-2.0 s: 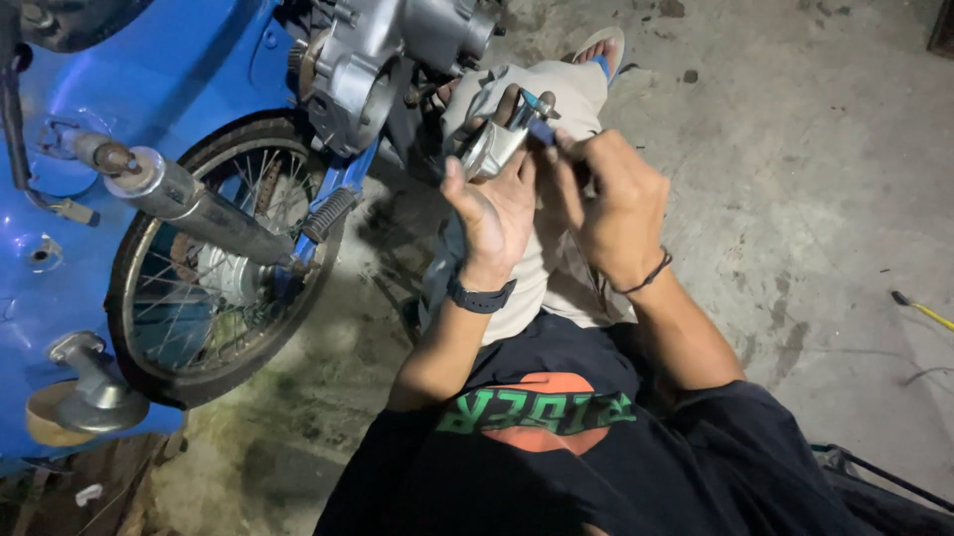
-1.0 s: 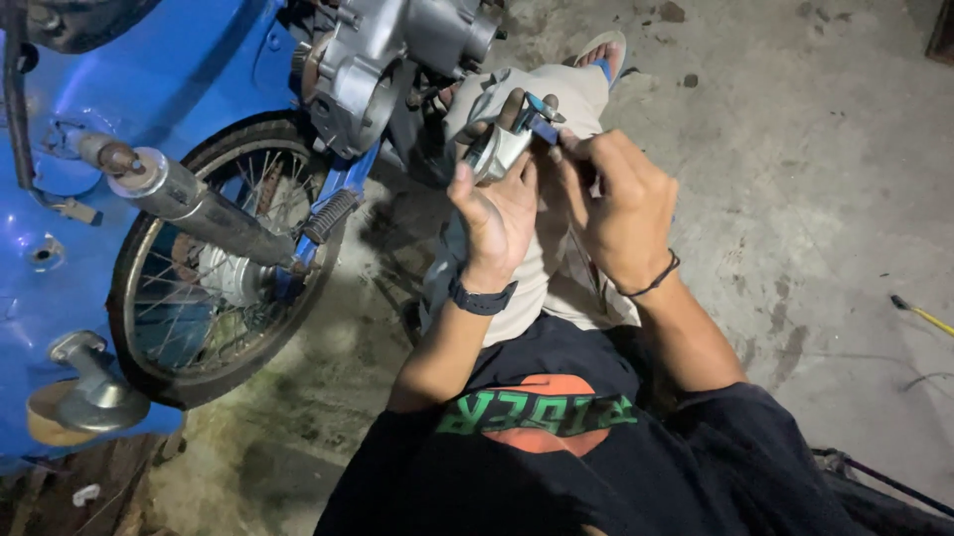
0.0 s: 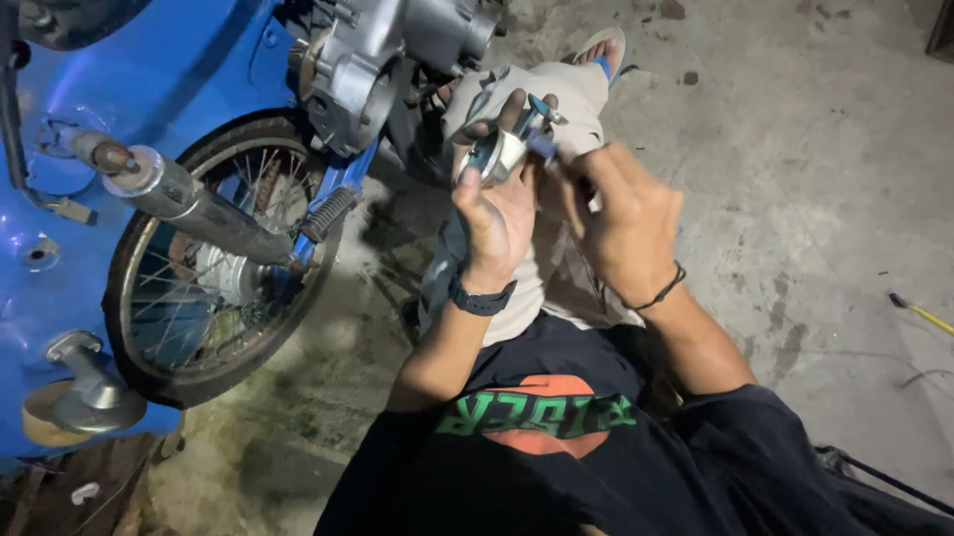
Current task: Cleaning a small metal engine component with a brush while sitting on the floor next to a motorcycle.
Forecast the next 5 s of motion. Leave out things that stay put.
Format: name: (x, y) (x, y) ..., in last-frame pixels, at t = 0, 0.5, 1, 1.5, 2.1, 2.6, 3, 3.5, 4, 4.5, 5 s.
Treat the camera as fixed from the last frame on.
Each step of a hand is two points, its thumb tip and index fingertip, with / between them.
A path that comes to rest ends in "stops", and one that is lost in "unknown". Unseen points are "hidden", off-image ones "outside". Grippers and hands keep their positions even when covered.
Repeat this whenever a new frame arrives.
small blue-handled brush: (543, 147) (545, 144) (517, 167) (545, 135) (544, 136) (521, 168) (546, 140) (520, 170) (548, 141) (532, 155) (530, 152)
right hand: (558, 172)/(563, 178) (563, 167)/(571, 174) (550, 187)/(558, 190) (563, 163)/(568, 175) (557, 161)/(568, 175) (549, 180)/(558, 190) (555, 161)/(569, 173) (551, 190)/(559, 190) (557, 164)/(572, 176) (551, 171)/(564, 182) (543, 170)/(554, 179)

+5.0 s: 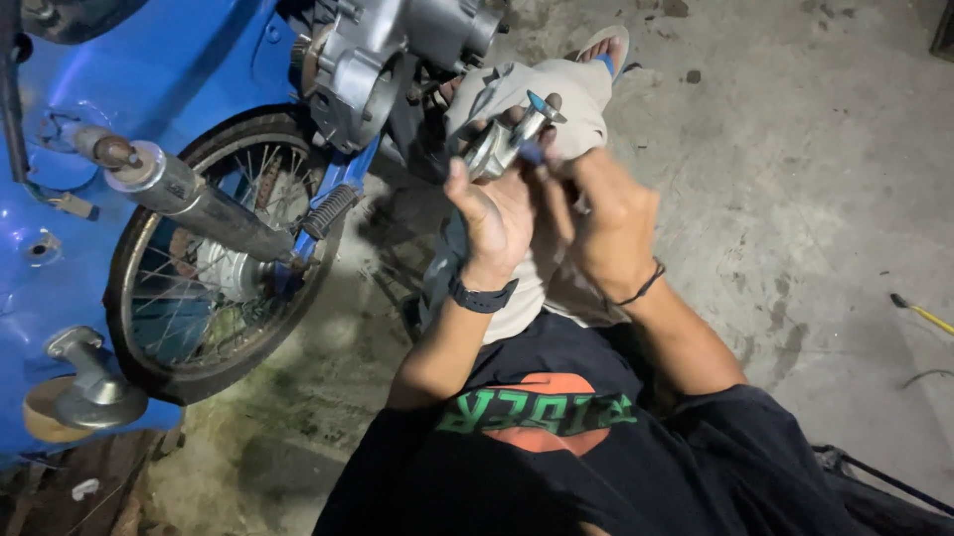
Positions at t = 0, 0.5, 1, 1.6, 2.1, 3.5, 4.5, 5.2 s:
small blue-handled brush: (532, 153) (543, 141) (514, 169) (519, 165) (556, 132) (536, 144) (539, 163) (548, 158)
left hand: (451, 162)/(497, 121) (454, 166)/(489, 130) (447, 158)/(498, 114) (458, 160)/(484, 114) (466, 164)/(477, 125) (483, 165)/(493, 120) (462, 165)/(482, 123) (473, 167)/(482, 119)
right hand: (546, 172)/(556, 180) (553, 162)/(563, 168) (539, 182)/(555, 193) (542, 178)/(557, 191) (560, 156)/(574, 167) (544, 163)/(559, 168) (550, 179)/(565, 184) (558, 176)/(572, 185)

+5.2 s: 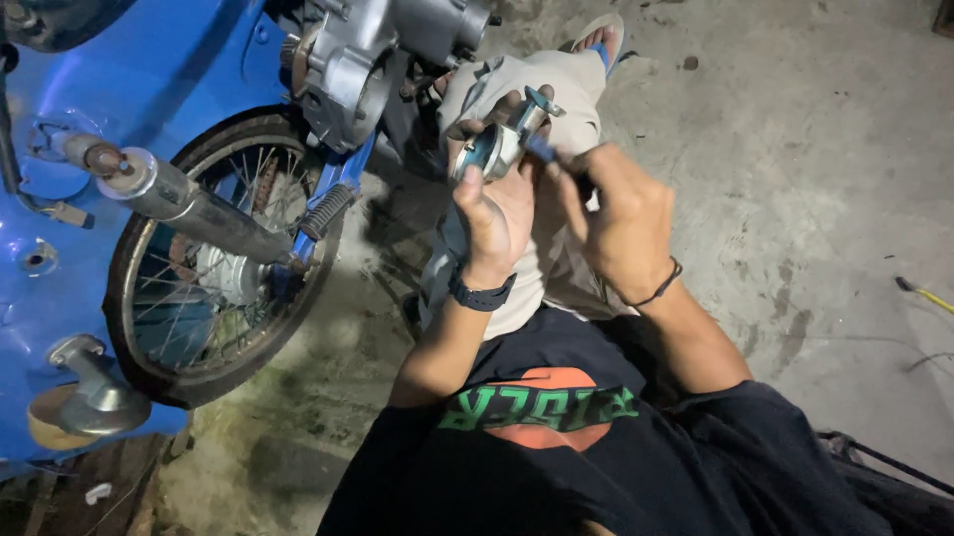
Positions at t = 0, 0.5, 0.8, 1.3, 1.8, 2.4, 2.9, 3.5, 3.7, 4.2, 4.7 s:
small blue-handled brush: (541, 149) (519, 165) (520, 167) (547, 137) (527, 161) (519, 164) (548, 133) (547, 128) (532, 152) (529, 156) (542, 128)

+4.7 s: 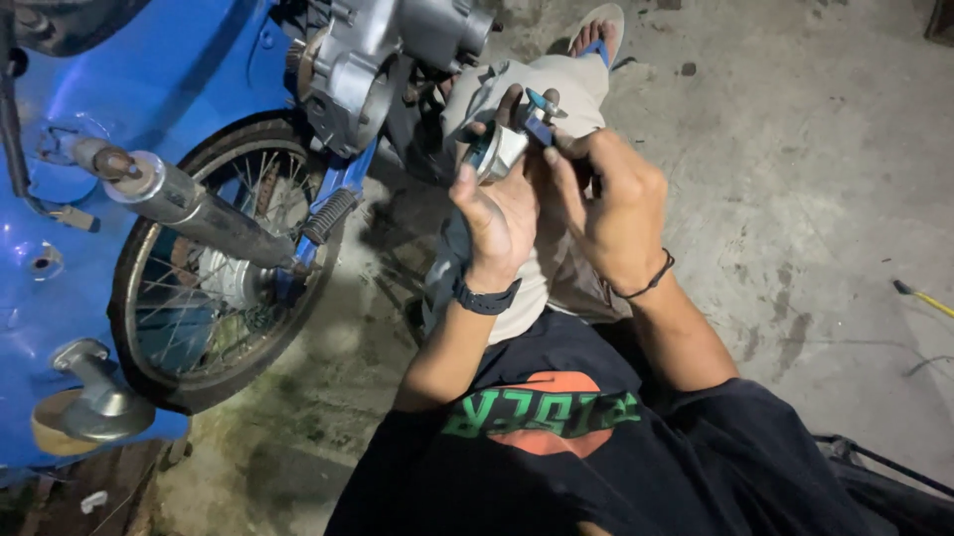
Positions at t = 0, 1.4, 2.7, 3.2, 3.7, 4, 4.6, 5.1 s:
small silver metal engine component: (508, 141) (520, 143) (551, 172) (581, 201) (599, 216) (618, 222) (631, 232) (627, 229)
small blue-handled brush: (541, 132) (625, 108) (585, 165) (591, 211) (607, 226) (617, 240) (646, 225) (628, 249)
left hand: (460, 169)/(474, 121) (432, 185)/(489, 137) (516, 200)/(533, 139) (548, 233)/(574, 178) (570, 249)/(589, 193) (587, 255)/(606, 198) (604, 261)/(616, 205) (598, 261)/(616, 211)
right hand: (546, 156)/(560, 163) (586, 133)/(601, 128) (638, 186)/(653, 153) (644, 213)/(668, 215) (651, 242)/(672, 237) (667, 248)/(696, 257) (689, 256)/(705, 241) (679, 271)/(698, 267)

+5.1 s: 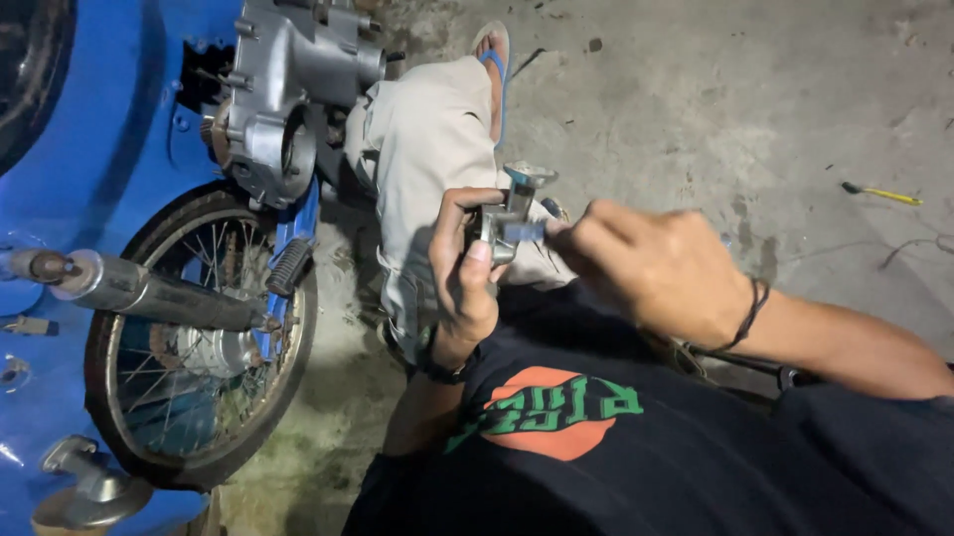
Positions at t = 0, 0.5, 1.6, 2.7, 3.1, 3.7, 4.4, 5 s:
small blue-handled brush: (525, 232) (523, 250) (522, 243) (512, 241) (527, 209) (521, 225) (522, 216) (521, 213)
right hand: (578, 241)/(589, 233) (580, 262)/(585, 244) (574, 252)/(581, 239) (567, 239)/(569, 241) (574, 230)/(578, 237) (571, 238)/(571, 244) (567, 235)/(577, 239) (570, 239)/(561, 237)

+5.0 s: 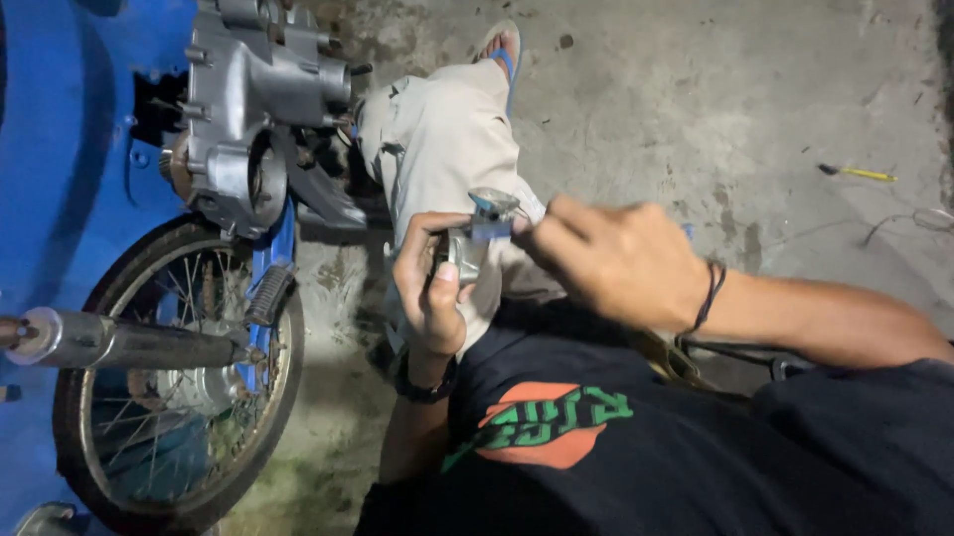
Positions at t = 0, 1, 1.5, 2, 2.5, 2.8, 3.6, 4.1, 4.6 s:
small silver metal engine component: (473, 238) (471, 251) (473, 251) (473, 251) (475, 250) (473, 250) (471, 258) stops
small blue-handled brush: (492, 229) (495, 238) (495, 235) (493, 237) (493, 239) (491, 239) (492, 250) stops
right hand: (544, 252)/(536, 249) (549, 255)/(538, 255) (552, 251)/(549, 257) (551, 247)/(540, 250) (548, 250)/(548, 254) (546, 250)/(537, 254) (545, 265)/(540, 267) stops

